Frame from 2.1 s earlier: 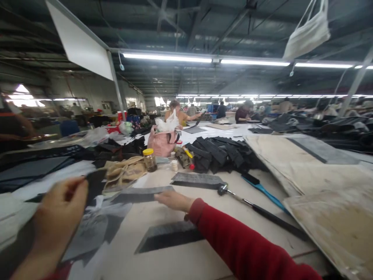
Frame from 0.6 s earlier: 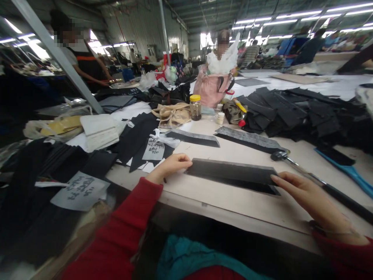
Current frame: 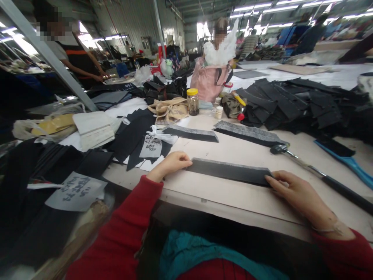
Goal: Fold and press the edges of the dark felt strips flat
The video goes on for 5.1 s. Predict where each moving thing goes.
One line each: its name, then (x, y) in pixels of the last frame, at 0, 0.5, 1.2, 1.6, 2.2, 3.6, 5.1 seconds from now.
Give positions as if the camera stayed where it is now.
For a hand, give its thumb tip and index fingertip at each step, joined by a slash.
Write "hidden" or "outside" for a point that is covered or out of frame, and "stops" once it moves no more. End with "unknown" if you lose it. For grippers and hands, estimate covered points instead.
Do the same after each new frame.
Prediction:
left hand: (192, 163)/(188, 166) (192, 164)/(189, 166) (193, 163)/(189, 165) (193, 164)/(190, 161) (191, 165)/(194, 163) (261, 179)/(265, 185) (266, 177)/(273, 177)
right hand: (267, 180)/(271, 185) (267, 180)/(272, 186) (268, 179)/(275, 187) (267, 180)/(272, 186) (271, 181)/(263, 177) (284, 183)/(279, 180) (286, 184)/(274, 178)

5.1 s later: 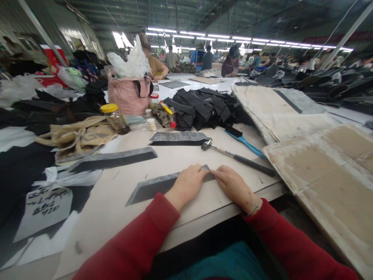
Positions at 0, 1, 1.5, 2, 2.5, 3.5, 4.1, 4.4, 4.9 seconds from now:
dark felt strip with grey edge: (166, 185) (168, 184) (166, 182) (167, 181) (168, 181) (176, 176) (178, 175) (196, 173) (198, 169)
left hand: (202, 177)/(207, 174) (209, 178)/(211, 175) (206, 174)/(206, 171) (204, 175)/(203, 165) (204, 174)/(203, 167) (202, 163)/(205, 162) (203, 167)/(205, 169) (197, 166)/(203, 165) (194, 164)/(200, 164)
right hand: (216, 176)/(208, 174) (223, 185)/(218, 186) (223, 183)/(217, 183) (208, 168)/(217, 174) (208, 169)/(211, 171) (212, 159)/(212, 163) (215, 167)/(212, 169) (219, 169)/(214, 168) (213, 164)/(204, 163)

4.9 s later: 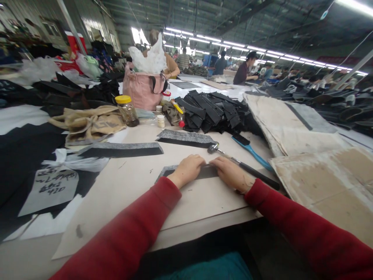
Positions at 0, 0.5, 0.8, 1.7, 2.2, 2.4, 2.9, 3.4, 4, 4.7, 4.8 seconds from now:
dark felt strip with grey edge: (203, 172) (202, 172) (195, 172) (190, 173) (186, 174) (185, 175) (186, 177) (202, 205) stops
left hand: (199, 166)/(205, 167) (199, 167)/(204, 169) (188, 167)/(194, 166) (179, 168)/(186, 167) (173, 169)/(180, 170) (174, 171)/(181, 171) (167, 170)/(170, 156) (177, 168)/(180, 164) (170, 164)/(176, 165) (176, 163)/(182, 158) (178, 165)/(185, 158)
right hand: (218, 169)/(209, 166) (209, 173)/(212, 175) (207, 171)/(209, 171) (197, 173)/(198, 174) (191, 173)/(183, 173) (189, 174)/(184, 174) (187, 179)/(191, 179) (184, 166)/(181, 163) (184, 166)/(179, 165) (181, 168)/(179, 168) (185, 164)/(181, 163)

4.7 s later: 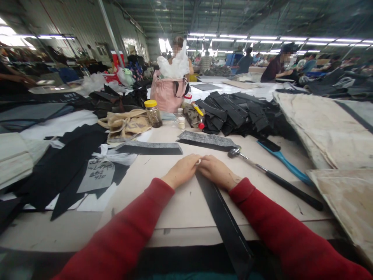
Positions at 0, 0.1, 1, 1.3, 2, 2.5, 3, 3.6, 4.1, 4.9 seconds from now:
dark felt strip with grey edge: (221, 212) (220, 211) (220, 214) (221, 215) (205, 180) (209, 180) (208, 180) (208, 179) (206, 180) (208, 183)
left hand: (195, 164)/(201, 159) (197, 166)/(204, 160) (197, 169)/(201, 172) (198, 168)/(203, 165) (192, 166)/(194, 169) (192, 165)/(194, 167) (188, 165)/(193, 167) (189, 167)/(191, 169) (190, 172)/(190, 175) (192, 168)/(192, 171)
right hand: (200, 169)/(198, 169) (204, 165)/(199, 164) (211, 170)/(207, 173) (207, 176)/(211, 171) (204, 173)/(197, 172) (203, 172)/(196, 169) (202, 172)/(195, 170) (202, 172)/(195, 170) (202, 175)/(199, 176) (197, 175)/(200, 171)

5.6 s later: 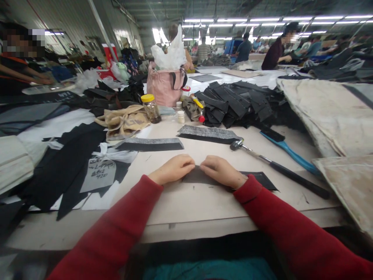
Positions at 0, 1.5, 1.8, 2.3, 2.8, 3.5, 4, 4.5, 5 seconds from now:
dark felt strip with grey edge: (210, 177) (205, 166) (204, 135) hidden hidden hidden hidden hidden hidden
dark felt strip with grey border: (209, 135) (209, 135) (209, 135) (209, 135) (209, 135) (203, 133) (169, 110) (129, 72) (187, 173)
left hand: (193, 167)/(193, 171) (184, 157)/(184, 161) (165, 139)/(166, 136) (177, 152)/(181, 149) (191, 153)/(195, 150) (224, 135)/(224, 137) (153, 95)/(157, 99) (156, 93)/(159, 95) (193, 153)/(195, 151)
right hand: (200, 168)/(201, 172) (227, 161)/(225, 165) (233, 134)/(229, 138) (233, 119)/(233, 118) (238, 137)/(238, 134) (229, 136)/(227, 140) (226, 138)/(225, 142) (224, 138)/(224, 141) (230, 138)/(227, 136)

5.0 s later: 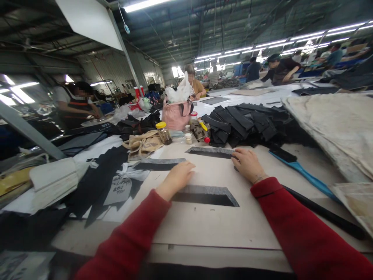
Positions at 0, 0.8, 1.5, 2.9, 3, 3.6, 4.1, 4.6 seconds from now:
dark felt strip with grey edge: (160, 164) (160, 164) (162, 166) (47, 137) (34, 134) (146, 147) (195, 168) (191, 173)
left hand: (195, 173)/(198, 171) (183, 171)/(185, 172) (179, 166)/(181, 167) unknown
right hand: (233, 158)/(231, 155) (196, 181)/(195, 182) (193, 176)/(191, 177) (175, 178)/(176, 173) (171, 192)/(173, 188) (192, 187)/(192, 184) (205, 174)/(203, 174) (216, 177)/(220, 181)

